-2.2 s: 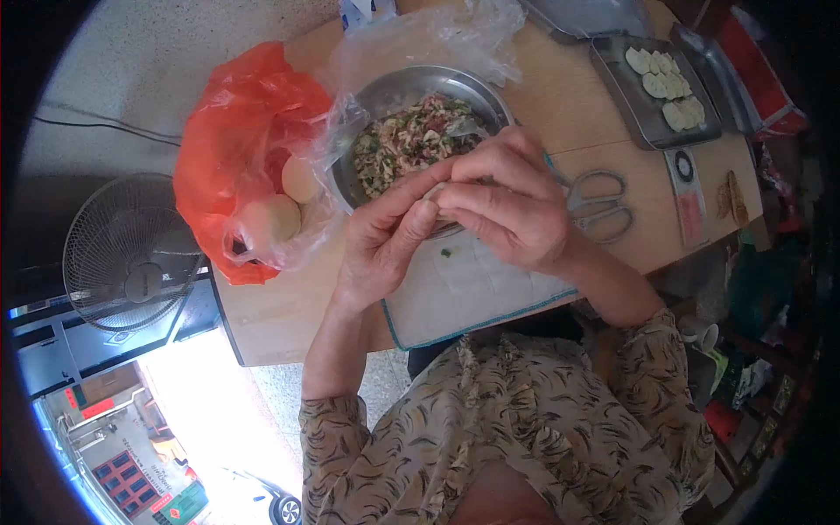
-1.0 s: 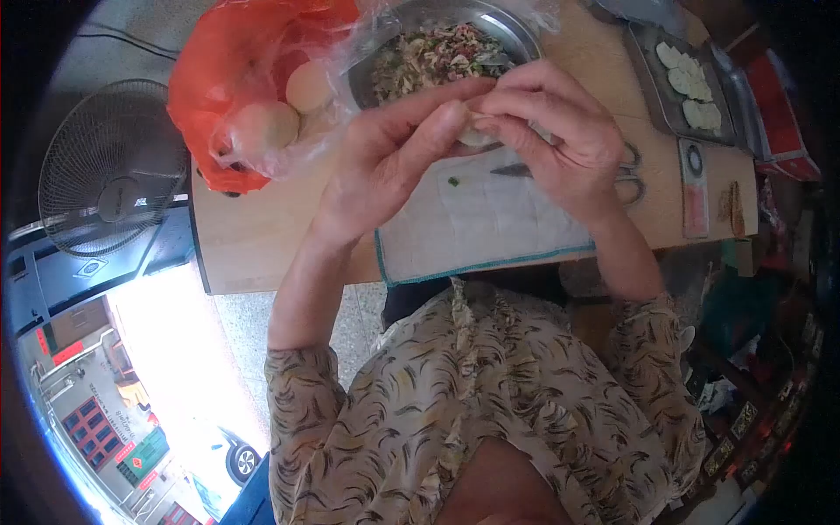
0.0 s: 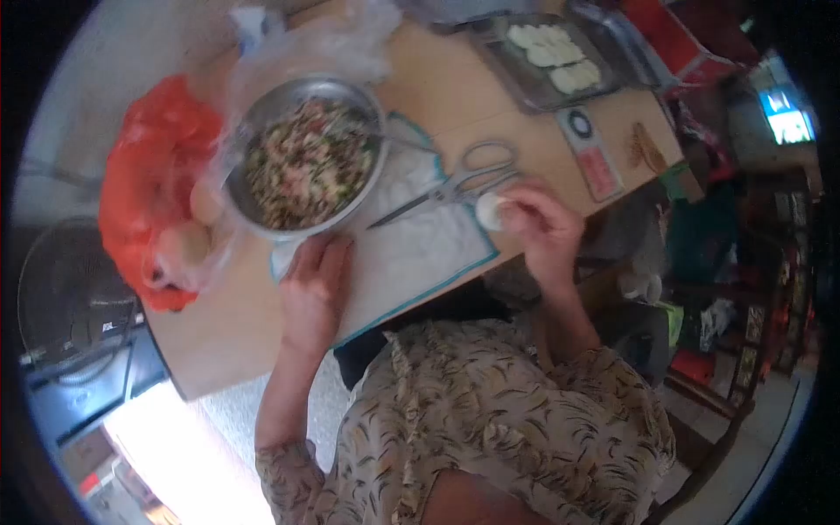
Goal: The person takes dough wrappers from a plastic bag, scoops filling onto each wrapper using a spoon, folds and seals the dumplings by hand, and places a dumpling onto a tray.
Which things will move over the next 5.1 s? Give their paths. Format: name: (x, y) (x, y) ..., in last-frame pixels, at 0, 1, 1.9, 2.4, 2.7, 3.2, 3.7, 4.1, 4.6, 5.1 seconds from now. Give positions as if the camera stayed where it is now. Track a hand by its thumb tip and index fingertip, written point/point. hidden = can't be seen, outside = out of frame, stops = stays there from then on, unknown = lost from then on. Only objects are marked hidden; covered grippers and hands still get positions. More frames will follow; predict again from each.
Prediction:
folded dumpling: (492, 211) (545, 81) stops
round dough wrapper: hidden hidden hidden hidden hidden hidden (161, 208) (162, 287) (200, 304) (242, 196)
metal spoon: (378, 136) (378, 136) (378, 136) (378, 136) (378, 136) (378, 136) (378, 136) (378, 136) (378, 136) (348, 129)
left hand: (345, 252)/(346, 243) (265, 185)/(264, 157) (267, 197)/(262, 176) (190, 223)/(191, 213) (214, 206)/(209, 202) (211, 199)/(207, 197) (128, 230)/(143, 208) (154, 294)/(153, 277) (177, 310)/(186, 285) (220, 183)/(239, 172)
right hand: (506, 209)/(506, 195) (550, 73)/(550, 70) (547, 76)/(549, 65) (530, 142)/(531, 123) (523, 177)/(519, 165) (516, 182)/(510, 172) (515, 192)/(509, 181) (524, 197)/(514, 186) (494, 197)/(493, 159) (384, 156)/(361, 133)

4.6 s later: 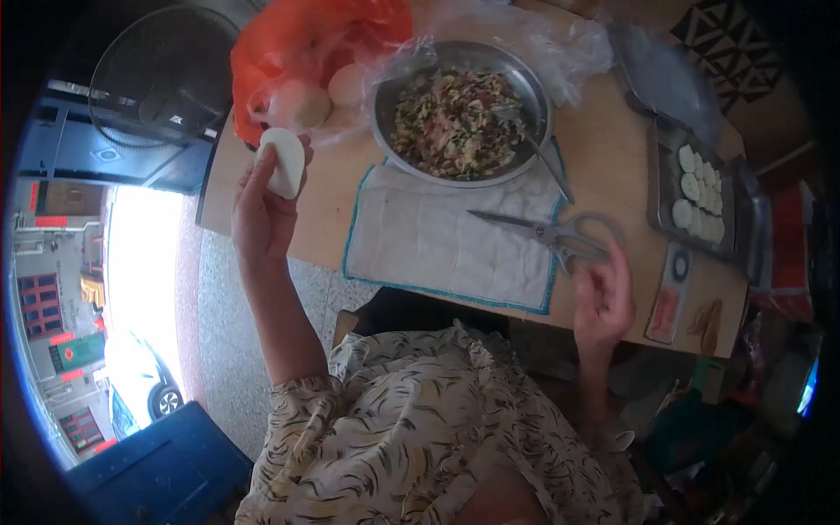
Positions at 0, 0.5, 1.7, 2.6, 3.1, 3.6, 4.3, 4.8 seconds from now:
round dough wrapper: (282, 161) (390, 106) (358, 111) stops
metal spoon: (535, 147) (518, 125) (423, 105) (484, 152) (526, 129) (544, 146) stops
grey kitchen scissors: (551, 235) (551, 235) (551, 235) (551, 235) (551, 235) (556, 237) (567, 232) (518, 193)
left hand: (259, 151)/(282, 137) (382, 81)/(400, 85) (353, 94)/(371, 97) stops
right hand: (582, 272)/(605, 242) (532, 171)/(529, 138) (443, 131)/(426, 108) (524, 189)/(506, 167) (560, 159)/(546, 140) (594, 270)/(588, 234) (575, 301)/(579, 230) (542, 245)/(539, 198)

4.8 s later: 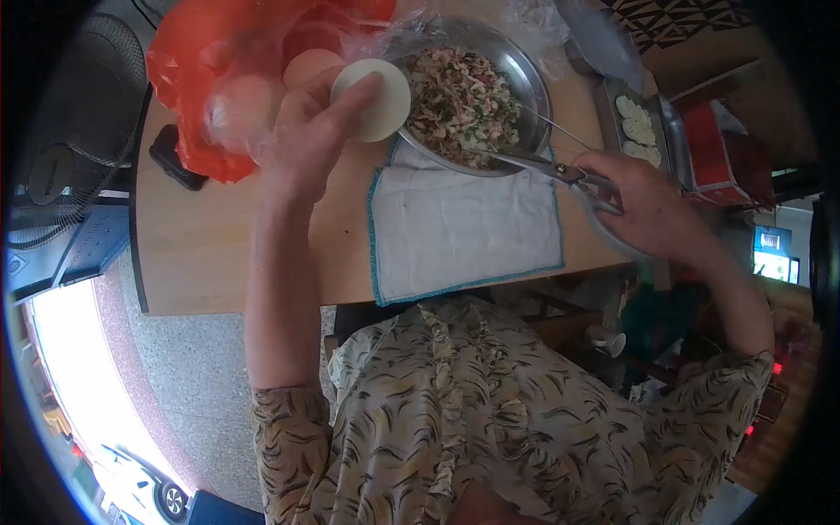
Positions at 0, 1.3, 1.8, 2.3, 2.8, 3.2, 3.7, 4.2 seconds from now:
round dough wrapper: (370, 100) (371, 101) (371, 101) (369, 100) (322, 75) stops
grey kitchen scissors: (564, 173) (582, 177) (546, 169) (536, 169) (570, 126) (494, 78) stops
left hand: (370, 80)/(375, 78) (372, 78)/(378, 78) (372, 78)/(377, 80) (370, 80)/(373, 81) (308, 55)/(318, 50) (298, 54)/(308, 50) (302, 53)/(317, 49) (306, 53)/(323, 49)
right hand: (593, 214)/(579, 174) (603, 209)/(596, 184) (563, 201)/(558, 174) (554, 204)/(547, 177) (603, 168)/(595, 137) (531, 108)/(526, 73) (531, 109)/(524, 78) (525, 111)/(518, 85)

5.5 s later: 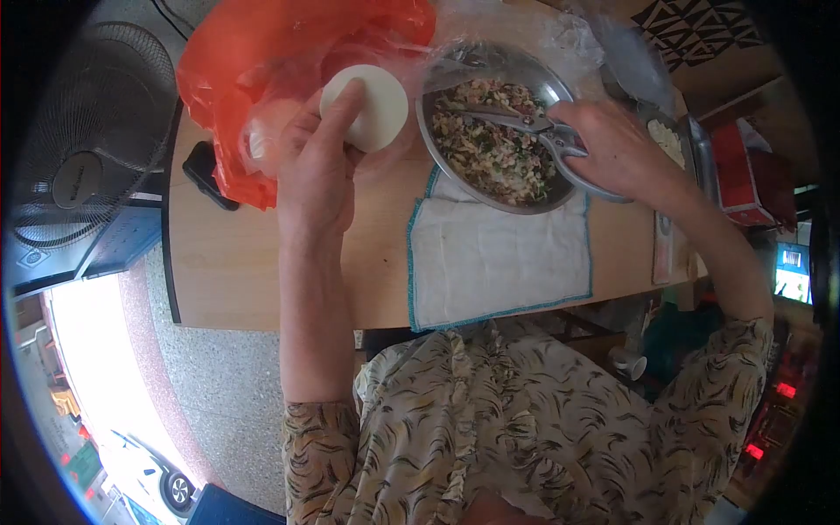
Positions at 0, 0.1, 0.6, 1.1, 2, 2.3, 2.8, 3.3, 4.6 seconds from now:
round dough wrapper: (364, 108) (365, 108) (364, 107) (364, 108) (391, 115) (387, 115) (357, 107) (364, 111) (367, 112)
grey kitchen scissors: (535, 126) (535, 125) (541, 129) (625, 170) (585, 231) (595, 254) (592, 188) (579, 171) (632, 216)
left hand: (351, 87)/(363, 79) (347, 85)/(364, 78) (349, 86)/(363, 80) (354, 88)/(357, 80) (383, 94)/(395, 87) (379, 97)/(391, 92) (341, 90)/(354, 80) (349, 89)/(366, 78) (358, 93)/(363, 87)
right hand: (565, 151)/(559, 122) (566, 152)/(559, 121) (578, 155)/(570, 134) (654, 211)/(647, 174) (612, 257)/(604, 222) (612, 274)/(605, 239) (592, 214)/(597, 194) (575, 195)/(587, 196) (651, 264)/(658, 218)

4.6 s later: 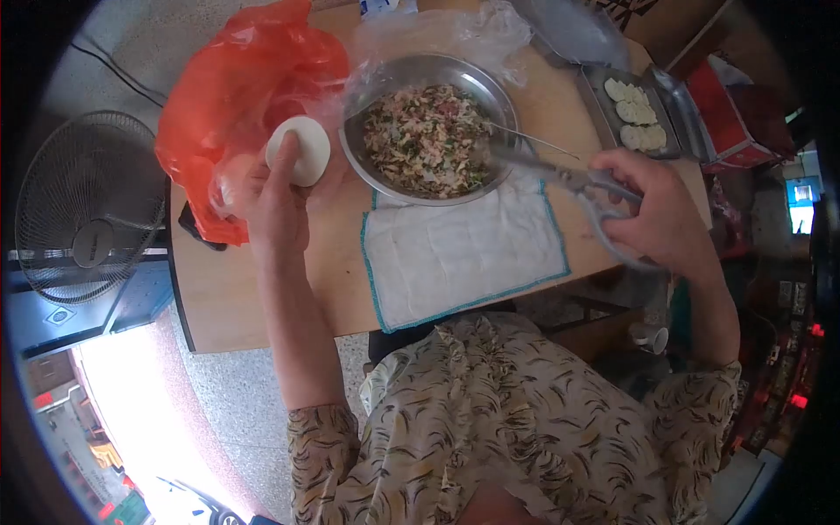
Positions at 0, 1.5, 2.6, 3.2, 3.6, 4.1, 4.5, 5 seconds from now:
round dough wrapper: (298, 151) (300, 151) (314, 152) (340, 165) (337, 166) (337, 162) stops
metal spoon: (525, 136) (525, 136) (525, 136) (504, 121) (493, 132) (417, 111) (453, 151) (413, 136)
grey kitchen scissors: (571, 179) (509, 126) (537, 214) (503, 206) stops
left hand: (284, 139)/(292, 131) (285, 138)/(295, 129) (298, 143)/(310, 127) (329, 151)/(342, 141) (330, 151)/(341, 145) (335, 145)/(345, 143) (327, 144)/(339, 140) (325, 143)/(339, 134)
right hand: (601, 223)/(599, 172) (567, 147)/(554, 106) (568, 210)/(561, 174) (516, 140)/(508, 119) (504, 146)/(493, 125) (441, 119)/(422, 103) (499, 174)/(473, 152) (459, 161)/(433, 139)

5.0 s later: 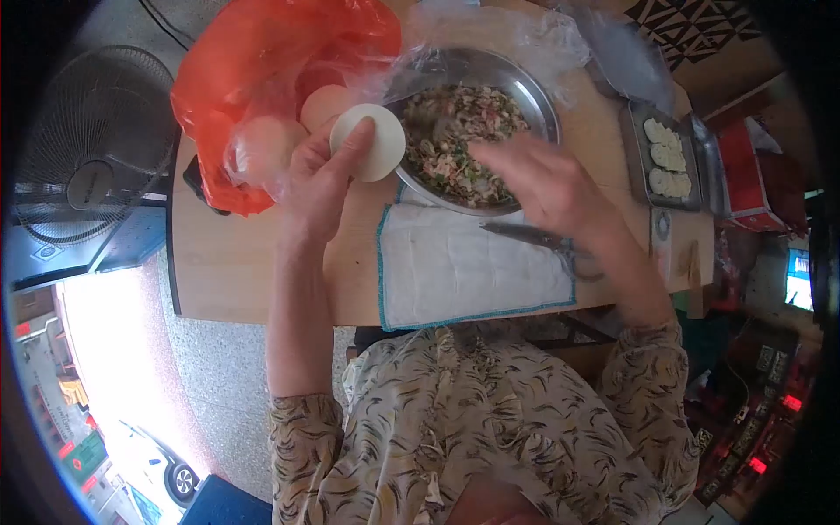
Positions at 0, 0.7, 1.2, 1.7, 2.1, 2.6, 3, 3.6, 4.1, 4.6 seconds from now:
round dough wrapper: (367, 142) (358, 142) (351, 140) (358, 144) (358, 143) (363, 149) (407, 215) (429, 213) (416, 114) (456, 126)
metal spoon: (453, 134) (491, 197) (500, 199) (479, 146) (485, 169) (519, 166) (502, 213) (499, 193) (546, 143) (496, 156)
left hand: (364, 124)/(379, 117) (352, 125)/(364, 122) (341, 121)/(357, 117) (348, 124)/(364, 122) (348, 123)/(363, 120) (355, 131)/(371, 127) (413, 204)/(422, 196) (446, 197)/(445, 199) (412, 92)/(433, 100) (432, 121)/(464, 107)
right hand: (502, 176)/(483, 148) (542, 228)/(522, 208) (550, 237)/(528, 216) (540, 170)/(514, 151) (539, 199)/(518, 178) (570, 199)/(552, 178) (551, 244)/(532, 223) (559, 191)/(524, 188) (619, 162)/(585, 150) (528, 218)/(523, 188)

